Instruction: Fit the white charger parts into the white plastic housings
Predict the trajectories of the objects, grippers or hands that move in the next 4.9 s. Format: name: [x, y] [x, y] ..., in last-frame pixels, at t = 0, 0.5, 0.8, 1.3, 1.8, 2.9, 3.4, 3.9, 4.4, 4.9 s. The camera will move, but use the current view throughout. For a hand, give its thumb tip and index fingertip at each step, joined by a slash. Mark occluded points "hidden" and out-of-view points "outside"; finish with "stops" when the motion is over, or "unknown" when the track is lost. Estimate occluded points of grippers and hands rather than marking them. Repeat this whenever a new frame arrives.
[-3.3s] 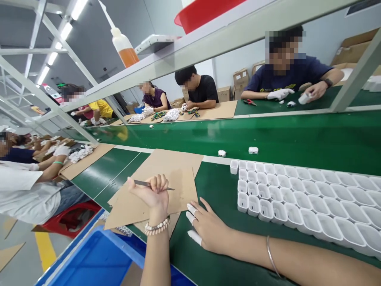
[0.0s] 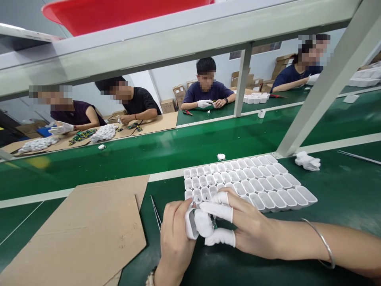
white plastic housing: [191, 224] [190, 222] [191, 221] [190, 222] [192, 224] [191, 259] [224, 255] [221, 243] hidden hidden
white charger part with circuit board: [204, 222] [198, 219] [199, 220] [197, 221] [201, 224] [202, 271] [228, 251] [221, 241] hidden hidden
left hand: [190, 212]/[194, 201] [191, 212]/[194, 202] [191, 212]/[195, 202] [192, 213]/[195, 204] [192, 215]/[195, 203] [200, 223]/[203, 215] [209, 225]/[213, 223] [216, 224]/[214, 222] [229, 240]/[218, 231] [223, 244]/[214, 235]
right hand: [210, 235]/[199, 207] [208, 234]/[198, 207] [209, 233]/[198, 209] [207, 234]/[195, 208] [238, 145]/[239, 139] [222, 231]/[199, 182] outside/[189, 201] [206, 258]/[192, 209] [209, 251]/[201, 243] [213, 246]/[194, 242]

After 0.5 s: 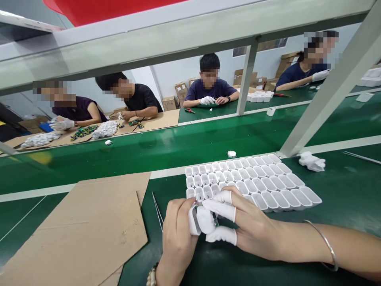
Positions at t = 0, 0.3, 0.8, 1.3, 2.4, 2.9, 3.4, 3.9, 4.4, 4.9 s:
white plastic housing: [194, 220] [195, 220] [194, 221] [195, 222] [198, 260] [233, 257] [229, 244] hidden hidden hidden
white charger part with circuit board: [205, 219] [206, 219] [203, 220] [206, 223] [212, 275] [238, 253] [229, 242] hidden hidden hidden
left hand: [193, 210]/[197, 200] [193, 210]/[197, 200] [194, 211]/[198, 202] [194, 213]/[197, 201] [202, 222]/[206, 214] [212, 223]/[216, 222] [218, 223]/[217, 220] [232, 239]/[220, 229] [226, 243]/[216, 234] [216, 228]/[191, 183]
right hand: [212, 233]/[202, 205] [212, 232]/[201, 207] [210, 233]/[198, 206] [241, 143]/[243, 137] [226, 230]/[202, 180] outside/[191, 199] [209, 257]/[195, 207] [212, 250]/[204, 241] [215, 244]/[196, 240] [211, 224]/[198, 199]

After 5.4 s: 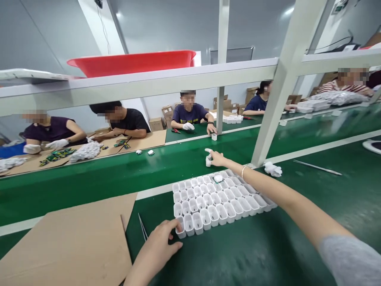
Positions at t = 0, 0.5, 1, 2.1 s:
white plastic housing: [209, 160] [217, 158] stops
white charger part with circuit board: [209, 159] [217, 156] stops
white charger part with circuit board: [218, 178] [217, 175] [200, 204] [198, 222]
white plastic housing: [180, 227] [177, 217] [181, 217] [187, 230]
left hand: [175, 243]/[180, 236] [178, 222]/[173, 223] [182, 220]/[180, 211] [188, 224]/[178, 205]
right hand: [206, 158]/[207, 153] [220, 179]/[222, 176] [204, 217]/[195, 198] [205, 235]/[195, 210]

